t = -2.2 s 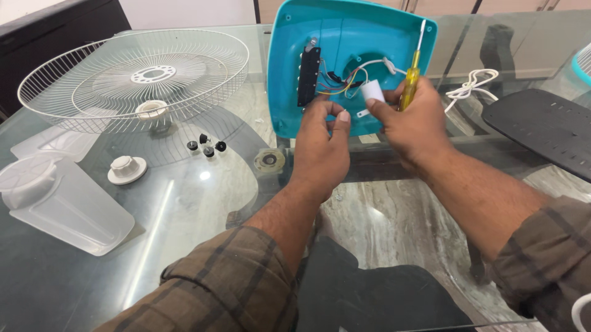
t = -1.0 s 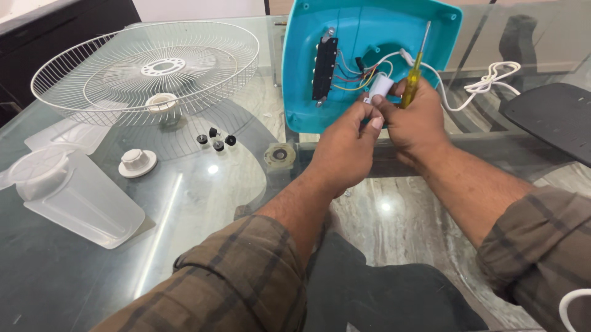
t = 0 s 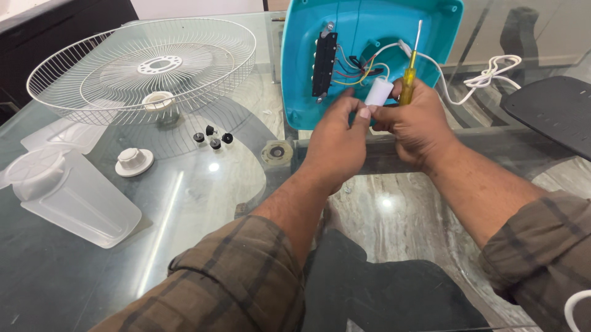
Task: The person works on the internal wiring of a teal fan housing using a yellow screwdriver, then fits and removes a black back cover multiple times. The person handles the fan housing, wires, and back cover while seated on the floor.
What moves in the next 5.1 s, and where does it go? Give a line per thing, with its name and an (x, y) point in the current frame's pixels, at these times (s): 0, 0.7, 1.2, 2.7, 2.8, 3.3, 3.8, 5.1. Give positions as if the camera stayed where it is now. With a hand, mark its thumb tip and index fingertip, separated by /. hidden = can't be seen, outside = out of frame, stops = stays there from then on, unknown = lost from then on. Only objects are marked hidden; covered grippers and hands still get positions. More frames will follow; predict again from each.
yellow screwdriver: (410, 68) (406, 74) (431, 58) (416, 63) (416, 63) (415, 64) (405, 68) (384, 122)
white cylindrical capacitor: (378, 93) (383, 106) (387, 70) (377, 76) (378, 75) (378, 76) (378, 76) (376, 71)
left hand: (367, 109)/(365, 107) (370, 104)/(379, 112) (362, 110)/(361, 112) (366, 88)/(362, 103) (365, 88)/(361, 104) (365, 90)/(359, 105) (364, 81)/(366, 91) (360, 79)/(365, 87)
right hand: (372, 109)/(388, 91) (387, 110)/(391, 93) (381, 86)/(408, 72) (371, 91)/(397, 83) (372, 92)/(397, 82) (372, 94)/(394, 87) (372, 94)/(391, 91) (387, 117)/(375, 126)

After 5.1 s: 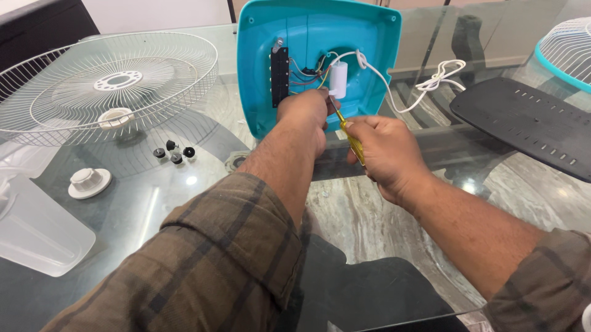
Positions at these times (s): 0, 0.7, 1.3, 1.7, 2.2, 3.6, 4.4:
right hand: (349, 124)/(339, 133) (347, 123)/(340, 126) (341, 126)/(337, 125) (344, 124)/(339, 127) (348, 122)/(339, 130) (355, 114)/(341, 130) (346, 114)/(344, 126)

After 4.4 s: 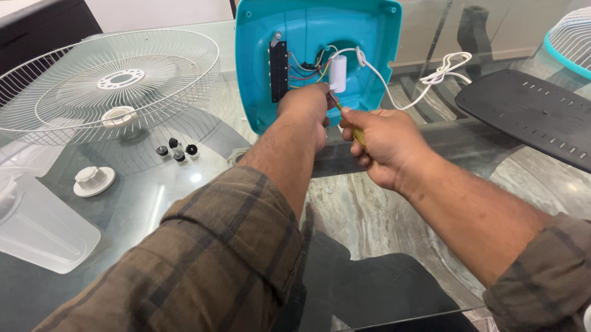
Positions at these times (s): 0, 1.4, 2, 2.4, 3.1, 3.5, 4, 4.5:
yellow screwdriver: (349, 121) (348, 118) (346, 112) (351, 115) (351, 118) (349, 120) (350, 112) (346, 107)
right hand: (347, 111)/(345, 123) (346, 105)/(340, 123) (341, 112)/(348, 121) (347, 102)/(339, 113) (343, 103)/(345, 111) (341, 104)/(340, 117) (348, 98)/(344, 112) (342, 103)/(349, 115)

